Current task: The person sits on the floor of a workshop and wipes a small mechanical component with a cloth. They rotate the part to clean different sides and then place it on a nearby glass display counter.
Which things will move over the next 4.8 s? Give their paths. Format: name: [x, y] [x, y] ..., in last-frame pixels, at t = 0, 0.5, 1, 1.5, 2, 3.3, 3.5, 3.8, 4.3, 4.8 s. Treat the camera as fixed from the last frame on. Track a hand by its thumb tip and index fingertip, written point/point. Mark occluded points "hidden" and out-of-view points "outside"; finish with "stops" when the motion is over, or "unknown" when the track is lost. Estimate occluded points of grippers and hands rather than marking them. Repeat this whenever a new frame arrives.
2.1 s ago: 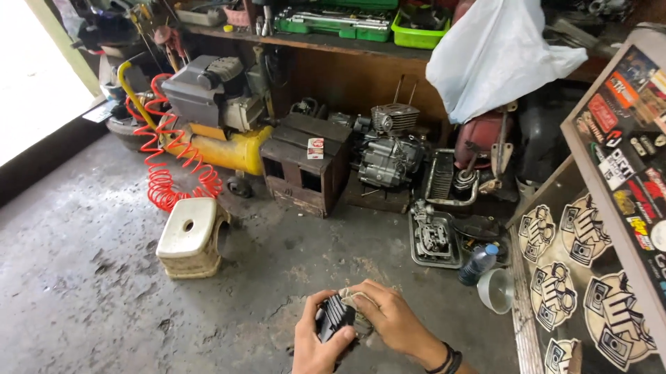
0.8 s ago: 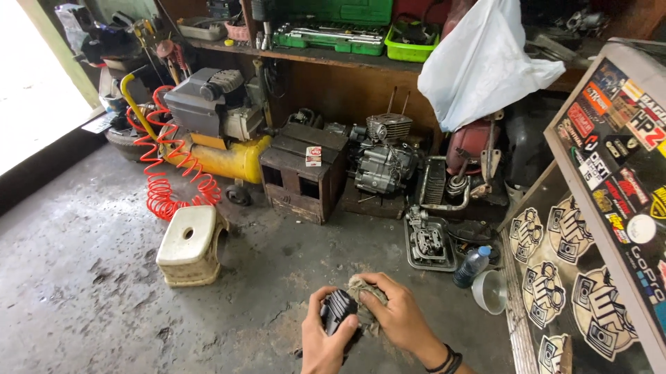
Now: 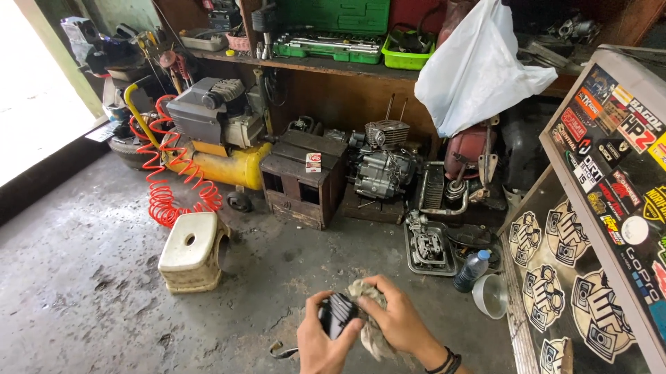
black finned mechanical component with cable: [338, 314] [335, 309] [332, 303] [316, 313] [314, 325] [300, 313] [294, 312] [313, 313] [303, 319] [299, 317]
dirty beige cloth: [370, 315] [364, 313] [382, 310] [323, 308] [319, 313] [332, 335] [350, 330] [335, 325] [352, 324] [340, 327]
left hand: [361, 318]/[334, 297] [358, 312]/[329, 294] [358, 315]/[320, 279] [333, 320]/[306, 291] [325, 338]/[302, 302] [317, 328]/[283, 295] [320, 322]/[277, 293] [331, 327]/[302, 296] [328, 328]/[282, 303] [302, 328]/[288, 296]
right hand: [359, 297]/[357, 293] [360, 299]/[357, 302] [383, 294]/[379, 285] [321, 308]/[323, 302] [311, 304]/[313, 301] [320, 325]/[325, 320] [338, 309]/[339, 304] [329, 309]/[329, 304] [345, 304]/[347, 301] [349, 306]/[348, 295]

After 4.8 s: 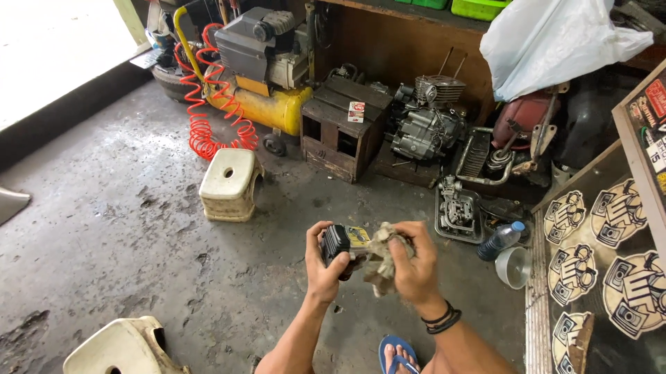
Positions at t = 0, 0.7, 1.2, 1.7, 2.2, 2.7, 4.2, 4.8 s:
black finned mechanical component with cable: [342, 244] [346, 255] [351, 249] [353, 249] [348, 247] [368, 264] [395, 254] [381, 254]
dirty beige cloth: [382, 258] [371, 271] [377, 252] [376, 259] [392, 273] [389, 299] [424, 285] [426, 266]
left hand: [346, 253]/[332, 226] [357, 271]/[345, 234] [368, 259]/[345, 227] [372, 257]/[348, 232] [368, 256]/[338, 228] [390, 280]/[363, 238] [369, 239]/[401, 239] [360, 234]/[390, 238]
right hand: [394, 240]/[392, 231] [365, 241]/[364, 243] [371, 238]/[369, 238] [371, 234]/[368, 234] [384, 223]/[378, 231] [379, 236]/[364, 252] [425, 242]/[407, 241] [416, 244]/[405, 235]

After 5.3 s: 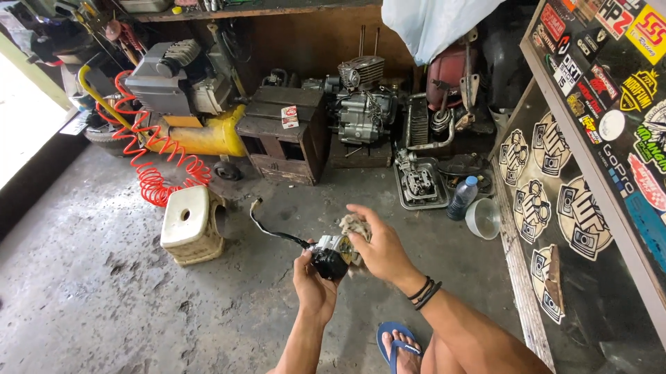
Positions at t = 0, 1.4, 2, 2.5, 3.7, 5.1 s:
black finned mechanical component with cable: [330, 258] [351, 283] [312, 263] [312, 263] [331, 271] [321, 273]
dirty beige cloth: [354, 234] [349, 244] [365, 267] [371, 266] [360, 265] [360, 285]
left hand: [308, 253]/[315, 243] [338, 267]/[336, 239] [290, 255]/[300, 241] [290, 254]/[295, 244] [315, 259]/[307, 235] [292, 256]/[294, 241]
right hand: [352, 234]/[349, 207] [341, 243]/[342, 241] [347, 251]/[354, 253] [353, 249]/[361, 250] [350, 252]/[351, 246] [342, 262]/[344, 256]

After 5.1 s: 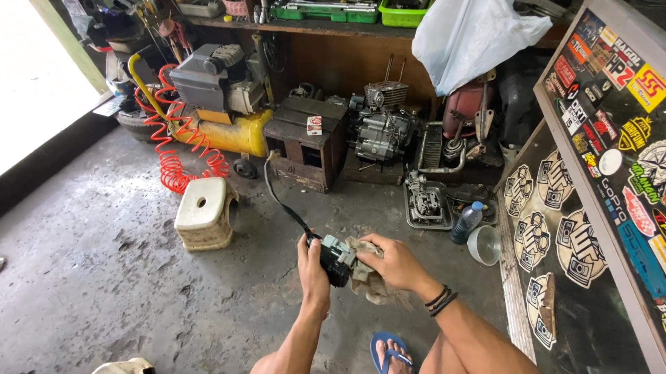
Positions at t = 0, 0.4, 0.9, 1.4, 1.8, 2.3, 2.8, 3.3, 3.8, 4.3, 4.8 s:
black finned mechanical component with cable: [336, 261] [327, 257] [346, 265] [356, 280] [349, 276] [349, 278] [351, 272] [353, 286] [363, 301] [364, 266] [382, 253]
dirty beige cloth: [371, 276] [364, 272] [374, 257] [372, 271] [376, 256] [381, 249] [394, 254] [393, 265] [396, 281] [385, 257] [436, 246]
left hand: [314, 240]/[314, 230] [305, 241]/[309, 235] [333, 244]/[328, 231] [353, 247]/[349, 239] [347, 246]/[340, 239] [348, 248]/[339, 240] [342, 248]/[339, 239] [351, 263]/[346, 242] [367, 281]/[371, 260] [359, 264]/[361, 245] [377, 262]/[366, 245]
right hand: [358, 252]/[358, 249] [359, 257]/[356, 241] [370, 246]/[364, 235] [360, 258]/[351, 259] [374, 236]/[366, 239] [386, 233]/[374, 222] [393, 235]/[385, 226] [384, 233]/[378, 228] [378, 241]/[378, 252] [384, 226]/[384, 238] [436, 201]/[430, 203]

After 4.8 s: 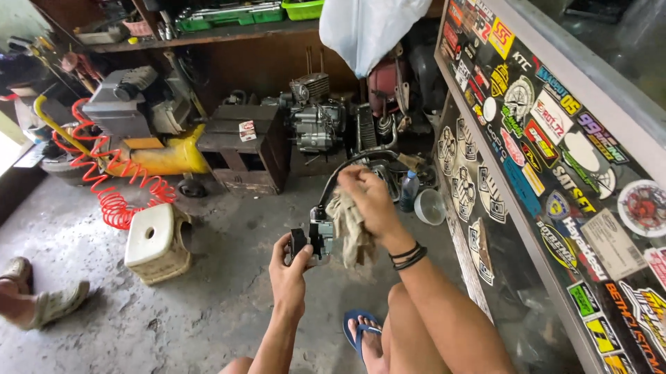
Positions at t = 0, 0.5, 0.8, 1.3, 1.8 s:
black finned mechanical component with cable: [312, 239] [385, 198] [509, 81] outside outside
dirty beige cloth: [351, 220] [446, 182] [495, 192] outside outside
left hand: [307, 248]/[298, 235] [381, 207]/[364, 191] [531, 99]/[481, 61] outside outside
right hand: [340, 179]/[339, 182] [484, 187]/[475, 159] [530, 197]/[547, 163] [582, 92]/outside [608, 111]/outside

